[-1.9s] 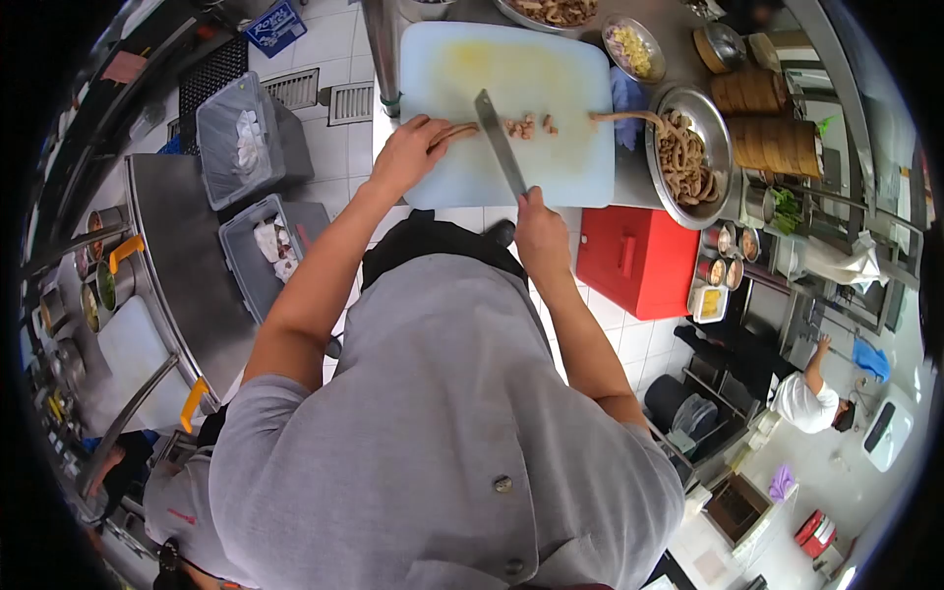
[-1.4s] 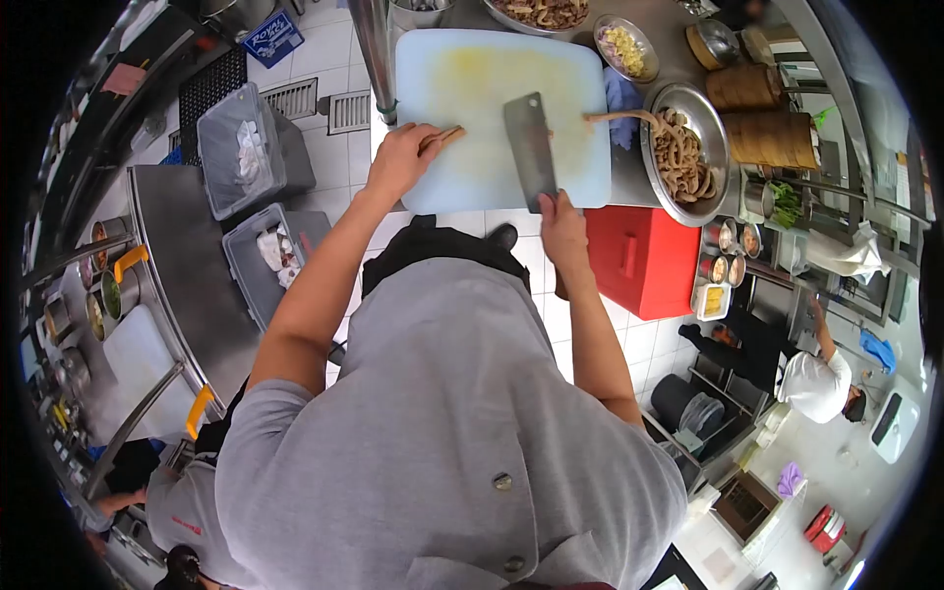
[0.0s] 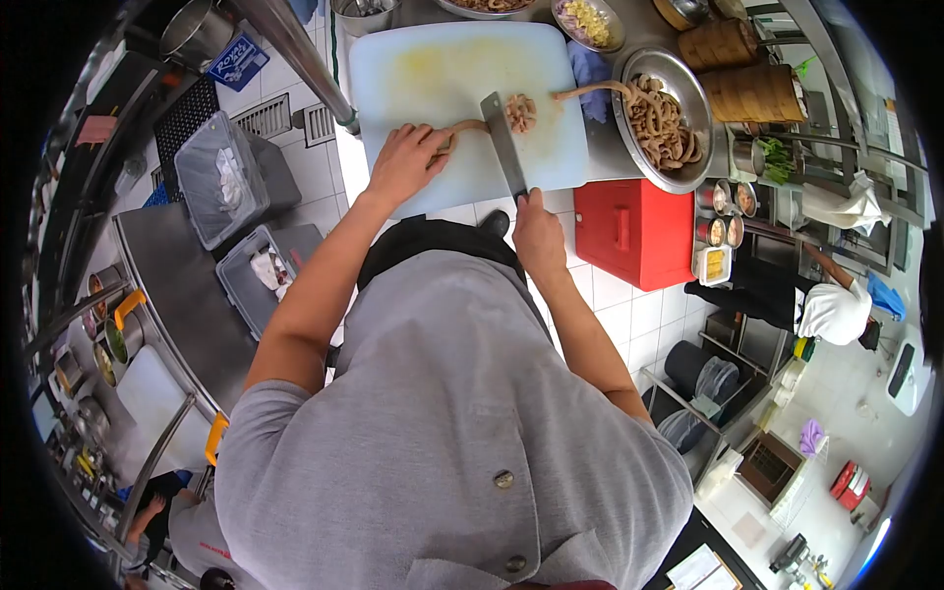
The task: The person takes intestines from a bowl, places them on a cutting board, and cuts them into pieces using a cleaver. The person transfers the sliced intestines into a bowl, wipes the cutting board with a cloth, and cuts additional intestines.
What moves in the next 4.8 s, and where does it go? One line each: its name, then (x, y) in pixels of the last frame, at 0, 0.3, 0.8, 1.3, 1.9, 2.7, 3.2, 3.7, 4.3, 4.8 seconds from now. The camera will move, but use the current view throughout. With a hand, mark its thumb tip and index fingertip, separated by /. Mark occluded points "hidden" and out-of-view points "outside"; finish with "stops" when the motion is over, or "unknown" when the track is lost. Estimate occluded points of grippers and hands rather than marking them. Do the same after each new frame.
steel cleaver: (504, 145) (516, 133) (496, 141) (494, 140) (490, 138) (474, 149) (470, 154) (474, 150) (446, 169) (449, 165)
long intestine strand: (460, 127) (455, 132) (449, 141) (442, 147) (434, 153) (424, 154) (418, 156) (414, 158) (408, 163) (406, 164)
left hand: (443, 160)/(447, 135) (429, 163)/(435, 144) (412, 161)/(420, 149) (408, 161)/(413, 149) (402, 165)/(407, 154) (400, 166)/(402, 156) (399, 167)/(401, 156) (400, 170)/(400, 160) (398, 174)/(399, 164) (397, 177)/(393, 169)
right hand: (521, 200)/(530, 207) (527, 197)/(535, 204) (517, 196)/(526, 202) (516, 192)/(526, 197) (513, 201)/(524, 205) (501, 208)/(514, 212) (498, 206)/(512, 210) (499, 206)/(511, 211) (485, 218)/(498, 221) (485, 223)/(498, 225)

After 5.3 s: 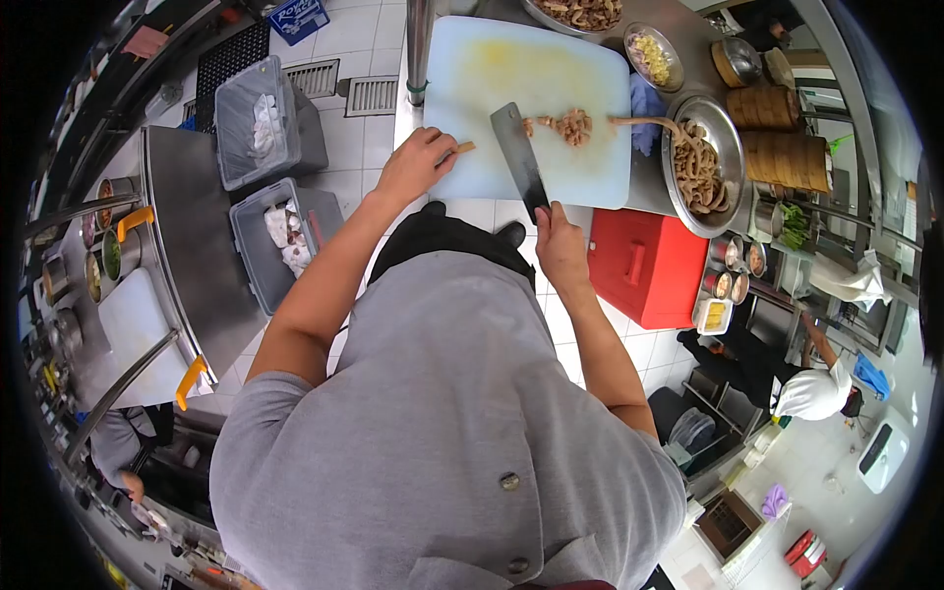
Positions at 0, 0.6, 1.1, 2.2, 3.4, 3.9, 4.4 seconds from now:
steel cleaver: (521, 159) (505, 166) (526, 155) (607, 179) (545, 144) (763, 236) (733, 233)
pile of chopped intestine pieces: (569, 128) (569, 128) (569, 128) (569, 128) (536, 109) hidden hidden
left hand: (454, 159)/(453, 149) (460, 157)/(462, 149) (483, 145)/(482, 135) (472, 167)/(469, 135) (560, 111)/(545, 87) (742, 155)/(736, 140) (670, 131)/(653, 122)
right hand: (537, 212)/(545, 216) (531, 220)/(542, 225) (543, 212)/(550, 219) (610, 230)/(611, 242) (545, 180)/(542, 199) (746, 266)/(734, 272) (722, 263)/(711, 270)

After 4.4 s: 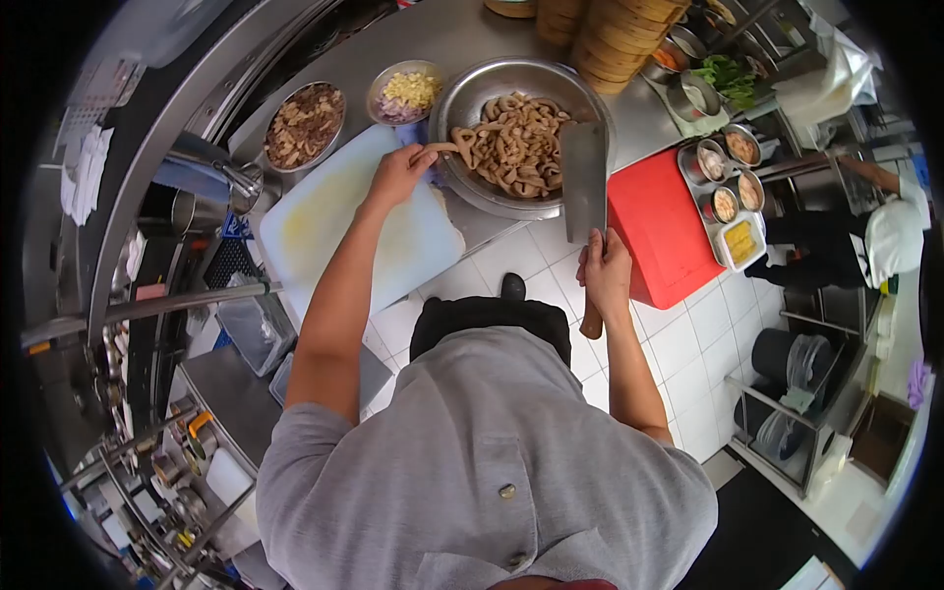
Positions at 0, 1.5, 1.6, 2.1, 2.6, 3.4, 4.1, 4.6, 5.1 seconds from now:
steel cleaver: (584, 183) (382, 225) (384, 226) (389, 243) (403, 240) (377, 233) (370, 256) (358, 266) (348, 250)
long intestine strand: (440, 147) (318, 264) (318, 265) (315, 273) (325, 274) (337, 263) (333, 267) (329, 273) (327, 279)
left hand: (434, 154)/(423, 159) (295, 297)/(294, 293) (297, 299)/(295, 294) (349, 248)/(349, 231) (371, 245)/(361, 233) (331, 276)/(329, 268) (326, 282)/(323, 271) (323, 284)/(320, 276) (321, 290)/(319, 284)
right hand: (594, 230)/(589, 247) (409, 262)/(420, 262) (410, 266)/(418, 264) (416, 284)/(425, 284) (423, 286)/(432, 285) (401, 276)/(413, 277) (395, 292)/(410, 291) (382, 308)/(395, 308) (377, 301)/(390, 301)

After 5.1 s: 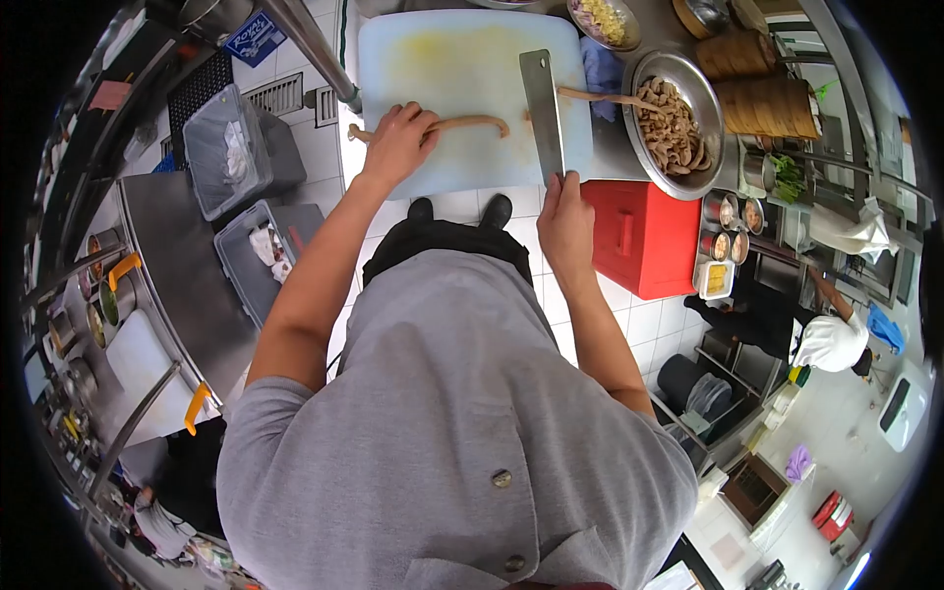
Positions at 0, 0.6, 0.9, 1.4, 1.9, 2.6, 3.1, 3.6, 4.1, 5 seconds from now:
steel cleaver: (543, 114) (560, 122) (563, 127) (532, 158) (552, 139) (547, 118) (540, 120) (519, 124) (507, 132) (504, 127)
long intestine strand: (444, 124) (459, 110) (497, 90) (476, 114) (479, 121) (465, 131) (456, 139) (453, 143) (448, 146) (436, 151)
left hand: (433, 132)/(434, 125) (460, 115)/(455, 108) (500, 98)/(495, 87) (457, 139)/(457, 123) (451, 155)/(455, 138) (431, 165)/(433, 149) (417, 168)/(420, 153) (410, 170)/(412, 156) (407, 172)/(409, 158) (401, 170)/(401, 158)
right hand: (549, 182)/(557, 189) (573, 165)/(578, 170) (572, 178)/(580, 179) (558, 215)/(562, 213) (563, 198)/(567, 196) (554, 174)/(561, 179) (547, 182)/(554, 184) (535, 188)/(543, 191) (530, 189)/(539, 193) (525, 185)/(536, 188)

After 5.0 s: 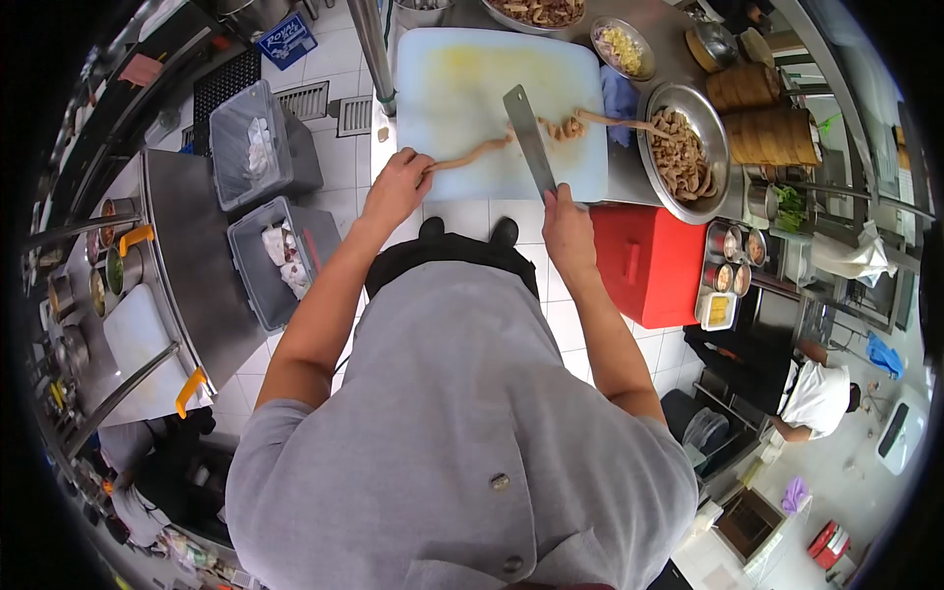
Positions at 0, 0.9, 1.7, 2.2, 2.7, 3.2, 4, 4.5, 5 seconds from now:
steel cleaver: (529, 140) (519, 142) (513, 151) (561, 146) (539, 122) (522, 118) (513, 116) (507, 129) (507, 133)
long intestine strand: (465, 158) (457, 161) (449, 164) (500, 114) (492, 119) (489, 121) (484, 123) stops
left hand: (429, 172)/(430, 161) (430, 176)/(428, 169) (437, 172)/(434, 165) (492, 121)/(486, 117) (482, 142)/(479, 132) (477, 139)/(477, 128) (467, 136)/(470, 127) stops
right hand: (546, 195)/(555, 200) (538, 201)/(549, 205) (538, 198)/(548, 198) (573, 189)/(580, 191) (554, 182)/(560, 187) (546, 172)/(554, 176) (537, 171)/(545, 175) stops

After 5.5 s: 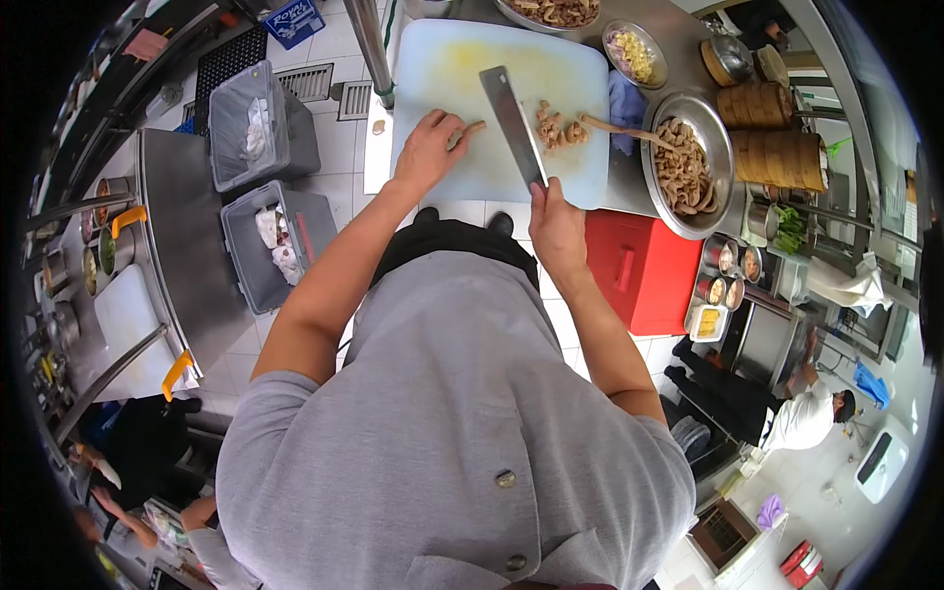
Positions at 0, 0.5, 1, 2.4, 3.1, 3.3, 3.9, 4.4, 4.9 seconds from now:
steel cleaver: (515, 127) (521, 133) (515, 147) (537, 143) (738, 216) (731, 232) (718, 203) (642, 164) (613, 165)
long intestine strand: (628, 133) (628, 133) (628, 133) (628, 133) (654, 140) (661, 142) (680, 97) (532, 119) (516, 116)
pile of chopped intestine pieces: (561, 131) (561, 131) (561, 131) (549, 110) hidden hidden hidden hidden hidden
left hand: (463, 137)/(459, 130) (462, 138)/(459, 127) (472, 144)/(470, 134) (538, 108)/(531, 89) (721, 165)/(725, 148) (662, 150)/(668, 139) (695, 103)/(691, 94) (509, 115)/(507, 107) (492, 117)/(496, 100)
right hand: (532, 189)/(541, 195) (541, 191)/(552, 194) (537, 196)/(545, 201) (531, 173)/(524, 184) (725, 250)/(720, 257) (718, 266)/(712, 275) (708, 237)/(697, 246) (639, 214)/(633, 223) (609, 216)/(609, 221)

